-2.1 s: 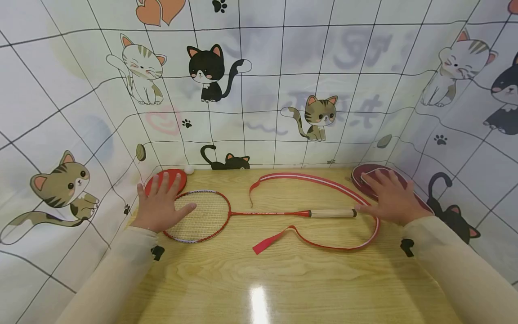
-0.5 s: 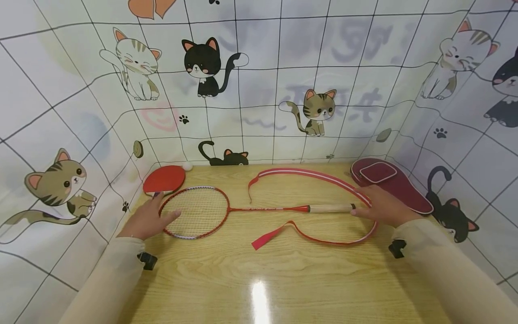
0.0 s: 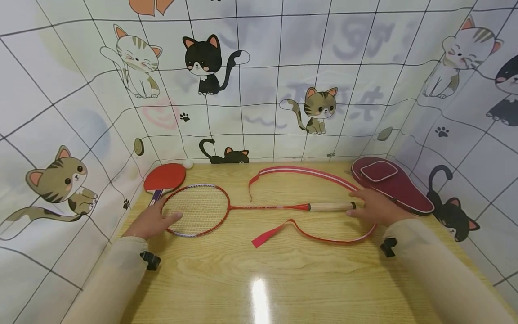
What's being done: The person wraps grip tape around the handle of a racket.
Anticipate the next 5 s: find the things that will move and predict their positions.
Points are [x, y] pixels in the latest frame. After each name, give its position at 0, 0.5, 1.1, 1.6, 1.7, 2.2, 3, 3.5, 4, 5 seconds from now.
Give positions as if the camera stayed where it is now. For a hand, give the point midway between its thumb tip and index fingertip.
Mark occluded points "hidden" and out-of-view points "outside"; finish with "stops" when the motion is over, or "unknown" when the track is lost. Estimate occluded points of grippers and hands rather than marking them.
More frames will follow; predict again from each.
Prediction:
red badminton racket: [250, 208] [250, 208] [251, 208] [254, 202] [253, 202] [251, 195] [245, 188] [239, 182] [232, 183] [228, 180]
left hand: [179, 205] [177, 206] [175, 208] [166, 198] [165, 196] [159, 189] [152, 185] [162, 186] [161, 184] [203, 186]
right hand: [350, 204] [346, 211] [345, 209] [349, 207] [350, 207] [352, 206] [344, 205] [334, 207] [322, 218] [305, 222]

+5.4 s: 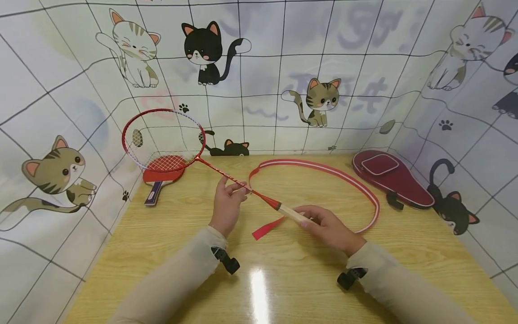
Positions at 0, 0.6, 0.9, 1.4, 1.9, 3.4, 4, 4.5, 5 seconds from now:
left hand: [238, 180] [252, 190] [251, 191] [250, 192] [249, 194] stops
right hand: [300, 217] [291, 222] [286, 226] [283, 227] [287, 205] [280, 202] [273, 203] [271, 209] [267, 213]

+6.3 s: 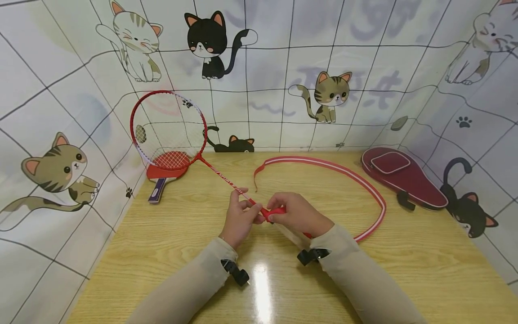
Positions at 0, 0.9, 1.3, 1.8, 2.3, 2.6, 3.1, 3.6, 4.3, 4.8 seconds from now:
left hand: [258, 196] [257, 197] [257, 197] [257, 197] [257, 197] [258, 197] [260, 198] [259, 198] [266, 203] [267, 205]

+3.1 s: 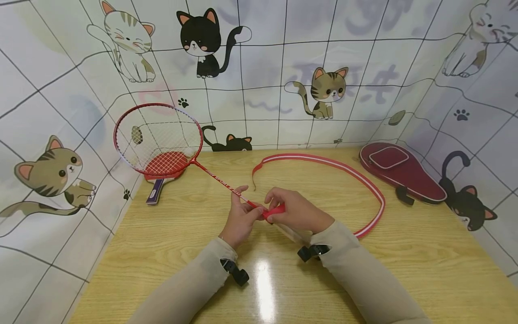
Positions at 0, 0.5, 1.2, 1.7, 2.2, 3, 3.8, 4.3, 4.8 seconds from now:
left hand: [258, 196] [257, 197] [264, 202] stops

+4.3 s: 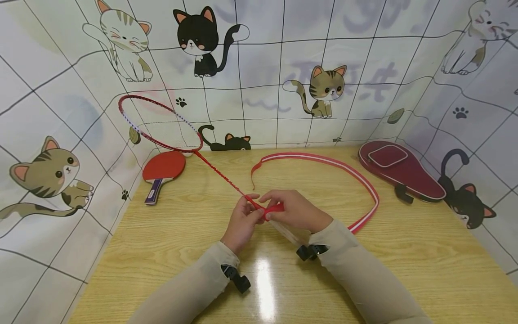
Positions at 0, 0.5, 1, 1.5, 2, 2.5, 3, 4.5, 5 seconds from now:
right hand: [265, 210] [268, 208] [270, 204] [268, 206] [267, 208] [267, 209] [266, 208] [278, 201] [276, 202]

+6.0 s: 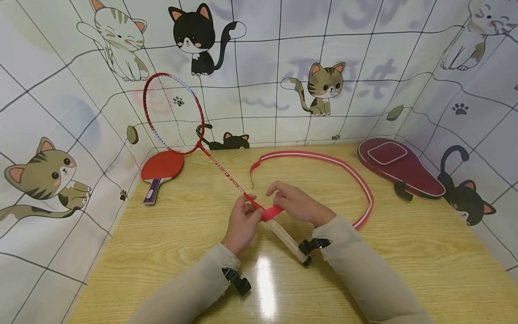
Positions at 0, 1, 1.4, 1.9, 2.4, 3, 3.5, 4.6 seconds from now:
right hand: [274, 199] [264, 208] stops

